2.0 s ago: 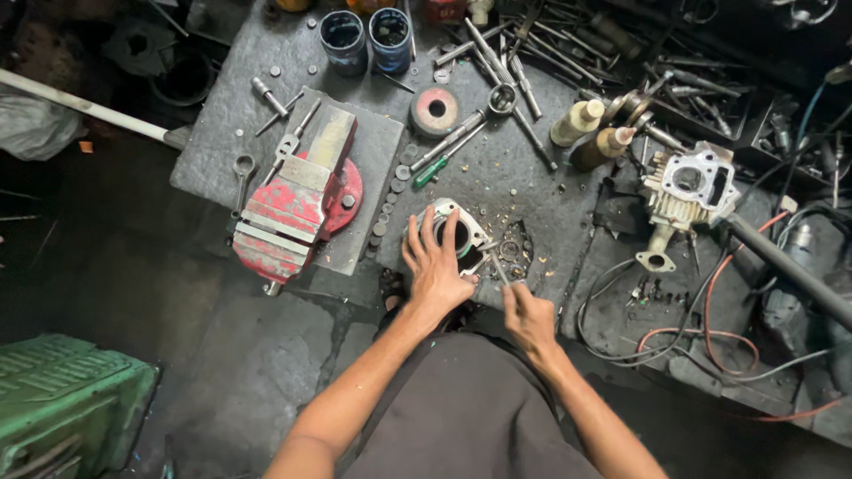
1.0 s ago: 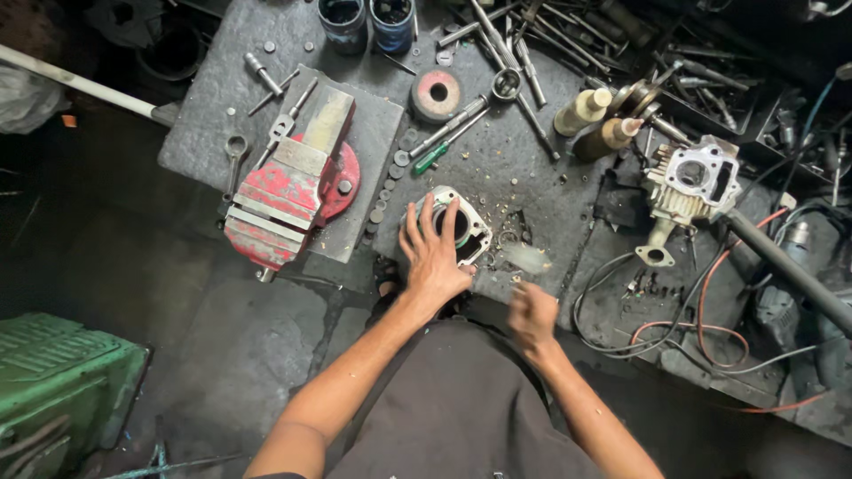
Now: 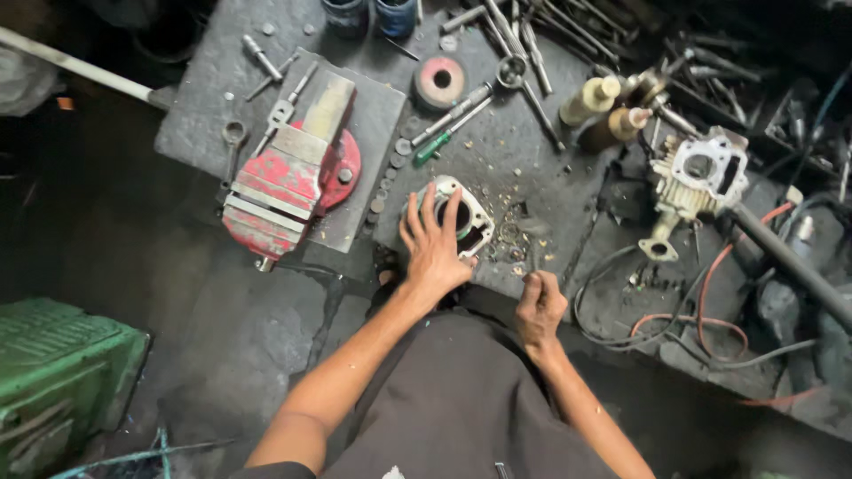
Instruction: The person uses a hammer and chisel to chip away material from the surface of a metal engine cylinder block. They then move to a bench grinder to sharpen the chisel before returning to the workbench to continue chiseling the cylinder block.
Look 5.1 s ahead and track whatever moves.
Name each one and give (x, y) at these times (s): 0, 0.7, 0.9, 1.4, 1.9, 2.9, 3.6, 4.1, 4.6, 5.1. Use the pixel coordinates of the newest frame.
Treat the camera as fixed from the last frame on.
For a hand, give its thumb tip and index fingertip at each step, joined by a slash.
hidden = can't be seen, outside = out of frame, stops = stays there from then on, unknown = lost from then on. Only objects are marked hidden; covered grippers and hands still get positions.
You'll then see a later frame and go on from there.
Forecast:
disc-headed metal chipping tool: (535, 257) (506, 259) (555, 257) (528, 242) (525, 257) (598, 303) (502, 259) (530, 246) (571, 246) (573, 264)
left hand: (473, 265)/(455, 194) (473, 269)/(458, 193) (478, 267)/(459, 191) (479, 264)/(449, 192) (492, 254)/(442, 193) (471, 267)/(440, 196) stops
right hand: (532, 279)/(530, 280) (508, 278)/(508, 280) (528, 274)/(538, 264) (524, 255)/(519, 253) (521, 271)/(518, 267) (584, 305)/(565, 295) (508, 273)/(509, 270) (530, 265)/(524, 267) (562, 266)/(553, 262) (562, 265)/(550, 264)

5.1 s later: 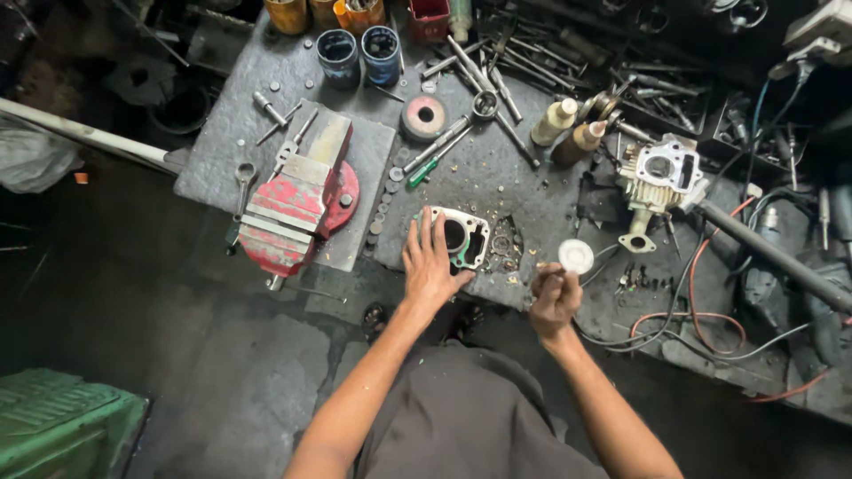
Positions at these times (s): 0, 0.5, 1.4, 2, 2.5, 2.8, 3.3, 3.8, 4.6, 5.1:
disc-headed metal chipping tool: (566, 269) (539, 266) (518, 260) (500, 273) (515, 264) (500, 277) (493, 286) (500, 279) (494, 290) (484, 296)
right hand: (556, 271)/(545, 272) (532, 270)/(526, 267) (516, 272)/(514, 271) (504, 285)/(507, 285) (516, 284)/(517, 286) (501, 290)/(505, 292) (498, 297)/(503, 297) (505, 293)/(509, 294) (497, 301)/(500, 299) (490, 310)/(498, 314)

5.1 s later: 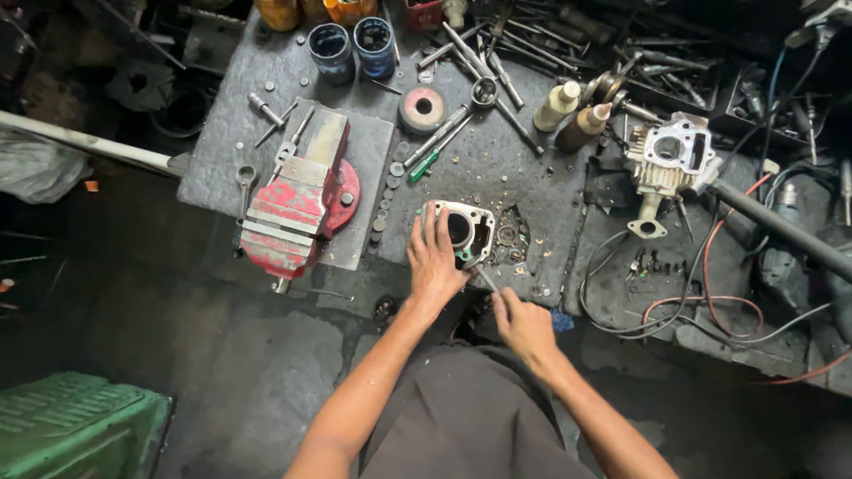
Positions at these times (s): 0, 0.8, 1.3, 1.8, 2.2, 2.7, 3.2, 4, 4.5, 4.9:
disc-headed metal chipping tool: (490, 282) (531, 289) (490, 283) (490, 281) (494, 283) (492, 283) (496, 280) (492, 279) stops
right hand: (497, 296)/(505, 299) (525, 299)/(521, 289) (498, 301)/(502, 302) (497, 296)/(502, 300) (500, 296)/(505, 297) (499, 300)/(502, 302) (502, 295)/(505, 298) (496, 288)/(499, 285) stops

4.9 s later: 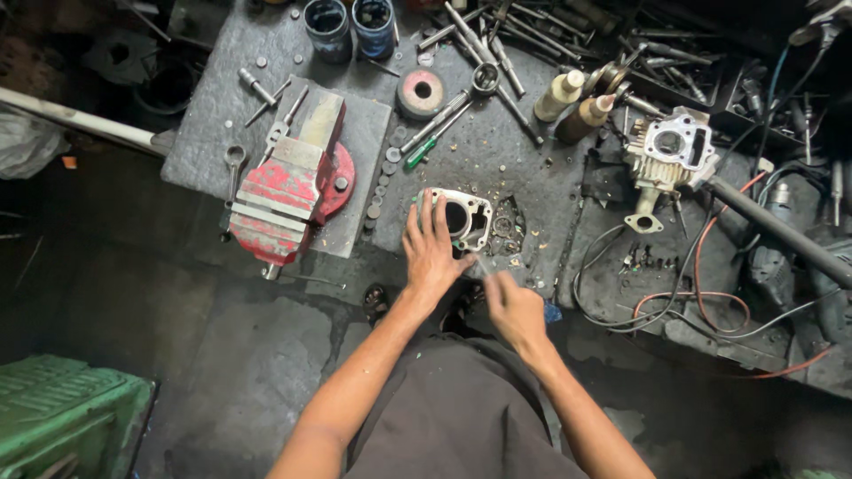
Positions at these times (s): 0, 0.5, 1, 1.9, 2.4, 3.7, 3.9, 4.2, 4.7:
disc-headed metal chipping tool: (486, 270) (485, 268) (486, 274) (489, 265) (494, 261) (501, 271) (524, 258) (488, 268) (485, 266)
left hand: (479, 260)/(437, 196) (476, 258)/(437, 196) (480, 258)/(438, 193) (484, 254)/(455, 209) (486, 253)/(454, 204) (483, 256)/(458, 208) (483, 256)/(460, 208) (485, 256)/(458, 208) (488, 256)/(446, 202)
right hand: (491, 282)/(497, 286) (490, 284)/(494, 286) (497, 293)/(499, 293) (501, 281)/(503, 283) (502, 276)/(504, 276) (504, 286)/(506, 278) (523, 284)/(522, 284) (498, 288)/(504, 287) (494, 286)/(500, 287)

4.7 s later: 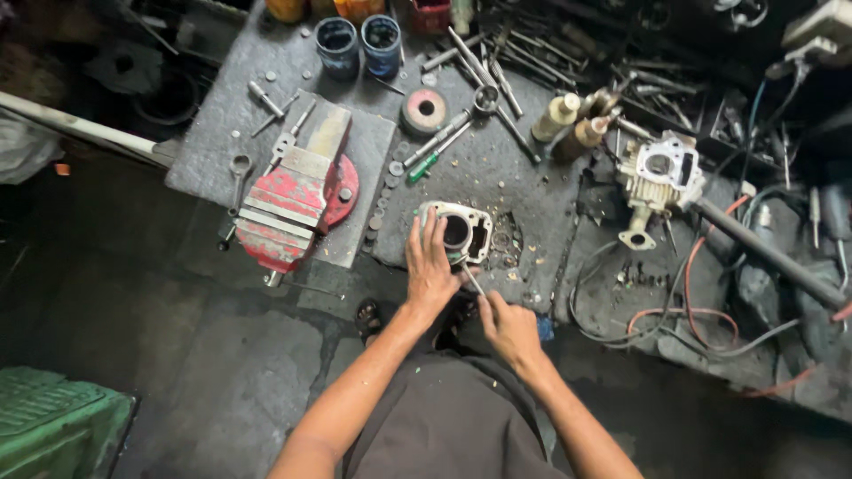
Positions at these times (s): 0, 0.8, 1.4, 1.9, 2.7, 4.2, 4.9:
silver engine cylinder block: (458, 233) (455, 225) (457, 224) (453, 225) (462, 229) (443, 226) (440, 226)
disc-headed metal chipping tool: (475, 282) (550, 293) (481, 279) (512, 276) (507, 265) (537, 277) (469, 272)
left hand: (479, 272)/(440, 218) (475, 268)/(439, 215) (479, 263)/(443, 212) (441, 262)/(431, 187) (457, 266)/(454, 201) (455, 258)/(433, 212) (453, 257)/(429, 209)
right hand: (484, 302)/(490, 303) (528, 298)/(521, 291) (489, 293)/(490, 294) (509, 290)/(509, 279) (509, 280)/(508, 281) (529, 287)/(523, 282) (482, 278)/(485, 281)

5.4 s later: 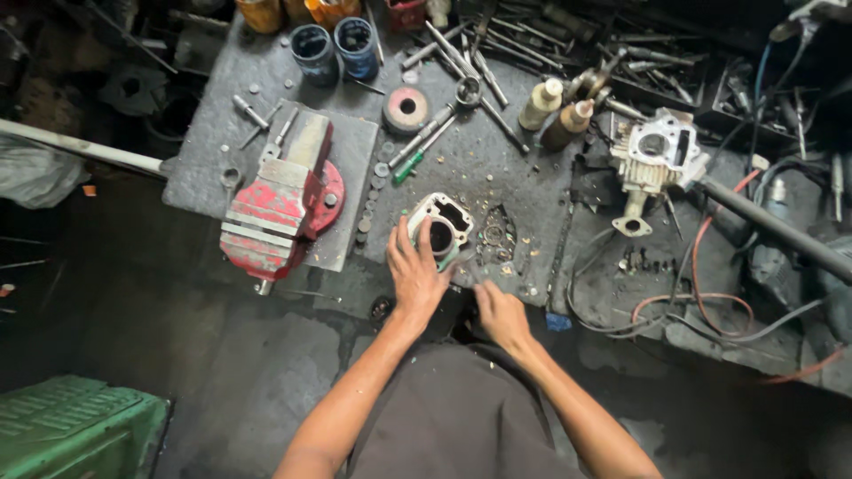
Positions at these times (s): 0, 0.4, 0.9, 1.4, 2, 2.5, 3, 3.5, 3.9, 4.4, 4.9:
disc-headed metal chipping tool: (473, 279) (497, 271) (474, 281) (478, 279) (510, 268) (508, 264) (516, 264) (537, 266) (499, 281) (499, 282) (500, 271)
left hand: (456, 259)/(425, 216) (457, 259)/(425, 216) (457, 262)/(427, 217) (457, 262)/(430, 216) (459, 261)/(429, 215) (456, 261)/(429, 215) (458, 258)/(428, 213) (458, 259)/(425, 216) (460, 260)/(429, 216) (460, 263)/(431, 215) (452, 276)/(433, 233)
right hand: (486, 282)/(486, 284) (511, 279)/(520, 278) (486, 291)/(492, 294) (494, 292)/(496, 297) (510, 286)/(509, 295) (513, 284)/(510, 289) (518, 289)/(512, 292) (529, 287)/(522, 294) (502, 290)/(501, 296) (496, 296)/(496, 298) (500, 284)/(497, 291)

